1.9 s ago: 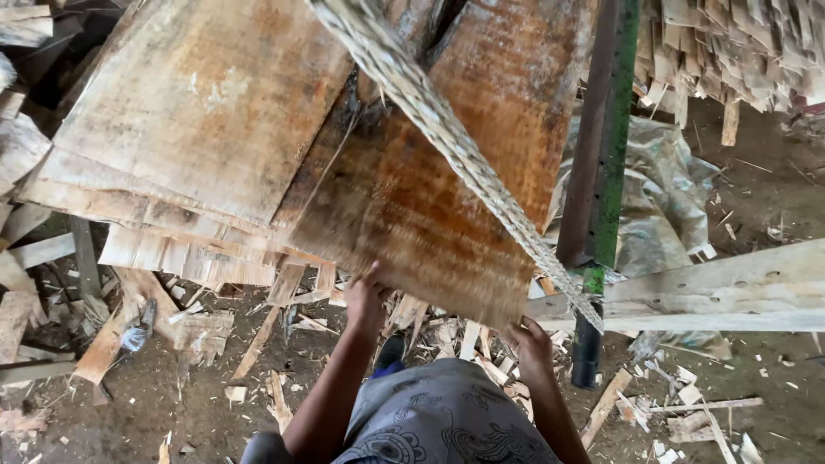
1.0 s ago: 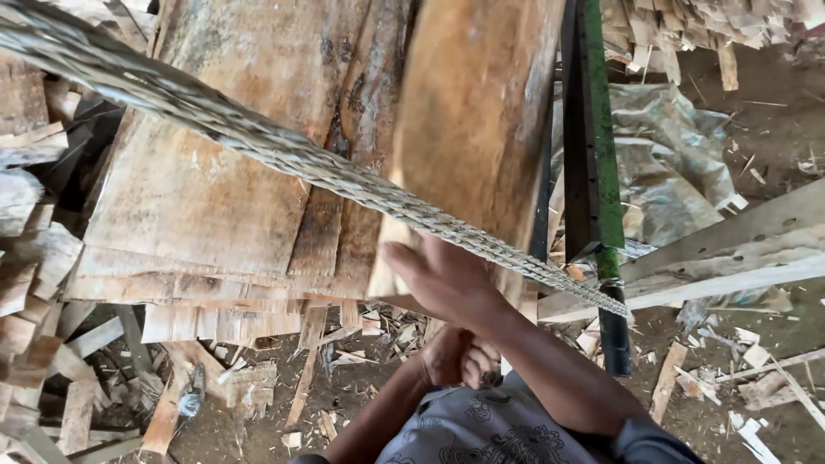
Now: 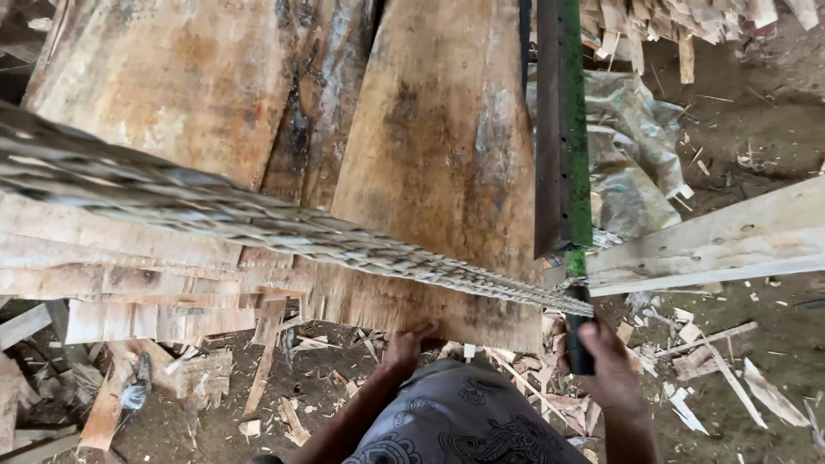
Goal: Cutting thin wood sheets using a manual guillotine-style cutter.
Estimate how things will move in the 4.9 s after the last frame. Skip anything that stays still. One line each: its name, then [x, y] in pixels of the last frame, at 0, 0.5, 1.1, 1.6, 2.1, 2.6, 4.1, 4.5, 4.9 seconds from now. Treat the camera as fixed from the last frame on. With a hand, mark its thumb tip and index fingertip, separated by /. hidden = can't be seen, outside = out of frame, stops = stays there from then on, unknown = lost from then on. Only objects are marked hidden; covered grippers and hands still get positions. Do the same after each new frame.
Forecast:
large wood veneer sheet: [438, 161] [444, 164] [451, 161] [456, 128] [446, 133] [428, 156] [431, 129] [418, 131] [249, 164]
green cutter blade lever: [565, 142] [566, 142] [560, 145] [551, 145] [537, 152] [516, 161] [537, 144] [558, 139] [549, 140]
left hand: [425, 339]/[434, 322] [432, 325]/[442, 321] [441, 320]/[447, 312] [452, 268]/[454, 260] [452, 247]/[455, 246] [442, 248]/[447, 246] [449, 243]/[444, 232] [420, 268]/[428, 261] [182, 358]/[192, 341]
right hand: [604, 324]/[569, 308] [559, 332]/[586, 289] [558, 323]/[570, 299] [564, 324]/[573, 310] [544, 324]/[562, 294] [509, 310]/[533, 287] [528, 325]/[547, 307] [540, 317]/[549, 305] [536, 327]/[547, 309]

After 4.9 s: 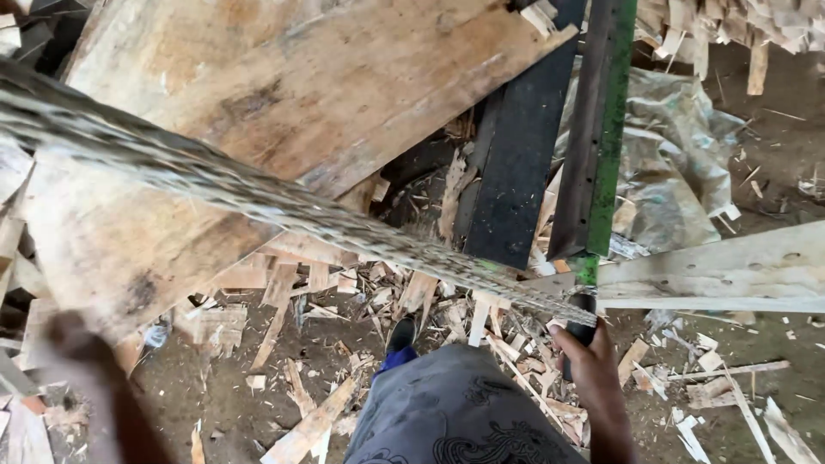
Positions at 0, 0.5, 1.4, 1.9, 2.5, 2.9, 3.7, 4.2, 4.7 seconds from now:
large wood veneer sheet: [290, 129] [281, 146] [304, 135] [320, 112] [335, 105] [346, 98] stops
green cutter blade lever: [599, 142] [603, 142] [616, 146] [613, 164] [625, 177] [609, 184] [604, 187] [601, 193] [601, 186]
left hand: [212, 306]/[222, 292] [380, 174]/[401, 166] [367, 167]/[371, 169] [332, 160]/[333, 151] [319, 158]/[316, 162] [333, 152]/[331, 152] [330, 146]/[326, 146] [330, 154]/[329, 156] [337, 174]/[315, 166]
right hand: [553, 329]/[568, 313] [562, 329]/[569, 328] [575, 327]/[585, 315] [579, 334]/[599, 307] [601, 346]/[615, 318] [586, 342]/[599, 325] [582, 337]/[600, 322] [578, 342]/[599, 323] [575, 334]/[601, 322]

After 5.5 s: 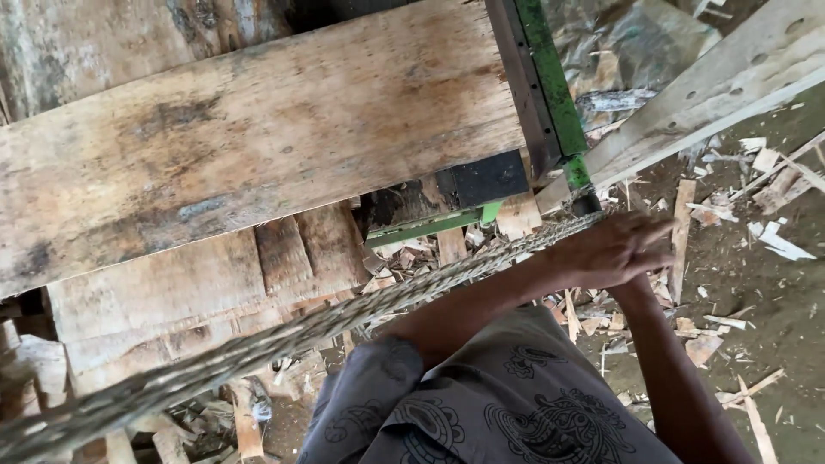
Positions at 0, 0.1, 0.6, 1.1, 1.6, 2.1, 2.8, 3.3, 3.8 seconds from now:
large wood veneer sheet: [251, 142] [251, 142] [251, 142] [251, 142] [209, 172] [277, 216] [235, 259] [50, 381] hidden
green cutter blade lever: [539, 84] [541, 77] [536, 93] [525, 72] [479, 54] [468, 22] hidden hidden hidden
left hand: [666, 271]/[690, 250] [688, 269]/[685, 230] [689, 291]/[677, 244] [590, 301]/[596, 265] [356, 169]/[356, 177] [311, 278]/[311, 266] [272, 319]/[261, 308] outside/[4, 454] [220, 433]/[216, 432]
right hand: [596, 257]/[613, 240] [601, 265]/[616, 248] [645, 309]/[650, 285] [622, 290]/[619, 260] [526, 263]/[534, 262] [555, 231]/[529, 234] [461, 255]/[449, 246] [273, 287]/[259, 266] [335, 329]/[350, 330]

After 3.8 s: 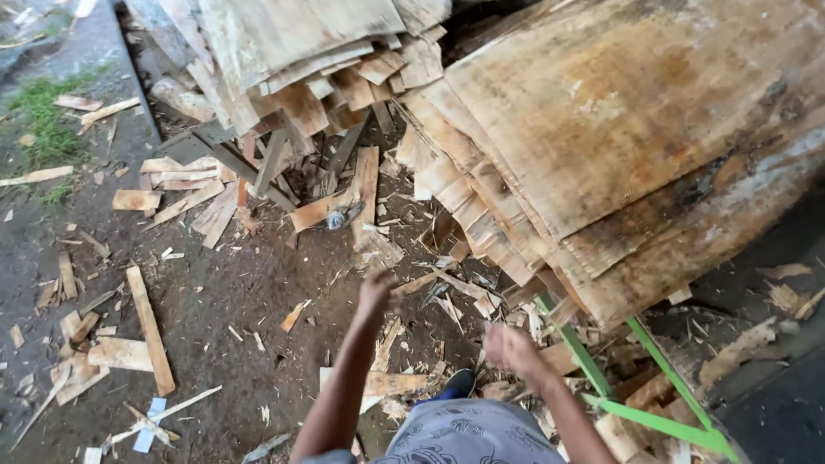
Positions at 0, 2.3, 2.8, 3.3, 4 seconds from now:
right hand: [504, 340]/[502, 352] [601, 397]/[603, 394] [580, 399]/[579, 397] outside outside

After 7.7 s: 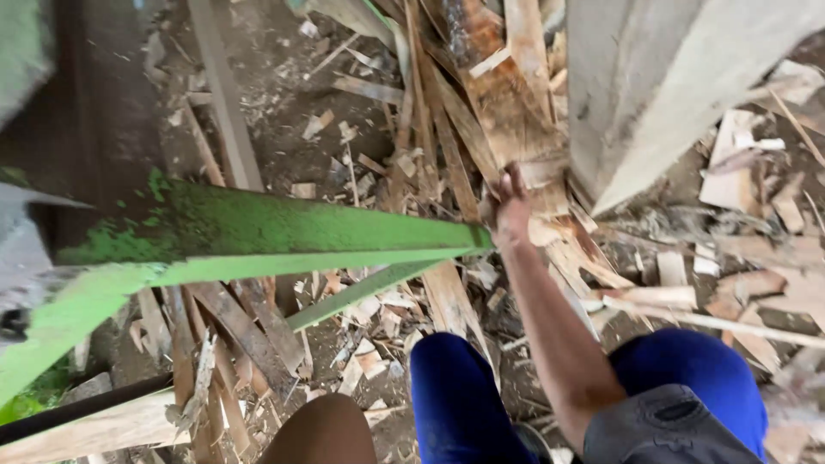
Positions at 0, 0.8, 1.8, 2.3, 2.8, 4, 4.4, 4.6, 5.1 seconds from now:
forked wood veneer piece: hidden hidden outside outside outside outside outside [36, 12] outside
bunch of narrow veneer offcuts: [505, 103] [508, 135] hidden hidden hidden outside stops
right hand: [505, 176]/[507, 165] [525, 206]/[534, 198] unknown

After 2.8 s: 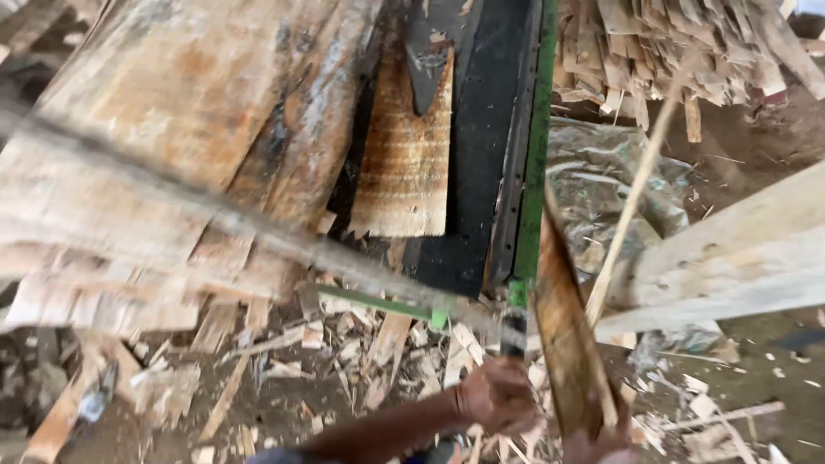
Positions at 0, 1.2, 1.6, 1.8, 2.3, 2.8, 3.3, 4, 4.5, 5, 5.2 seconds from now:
green cutter blade lever: [528, 155] [508, 135] [513, 140] [518, 139] [518, 131] [515, 154] [522, 156] [517, 160] [513, 163] [521, 166] [518, 173]
forked wood veneer piece: [406, 161] [406, 161] [387, 146] [394, 149] [400, 99] [406, 179] [421, 184] [361, 196] [309, 161] [290, 192] [286, 173]
bunch of narrow veneer offcuts: [574, 329] [284, 119] stops
left hand: [541, 414]/[535, 410] [381, 257]/[372, 247] [451, 233]/[420, 201] [445, 235]/[424, 207] [428, 178]/[426, 171] [353, 274]/[362, 278] [379, 268]/[383, 260] [317, 302]/[317, 300] [308, 281]/[309, 278] [171, 256]/[180, 245] [196, 213]/[196, 212]
right hand: [604, 392]/[620, 382] [561, 269]/[562, 261] [553, 334]/[545, 327] [545, 351]/[542, 330] [538, 324]/[514, 325] [536, 327]/[515, 324] [516, 331]/[521, 313] [510, 336]/[513, 322] [506, 345]/[524, 312] [511, 337]/[524, 300] [509, 337]/[528, 301]

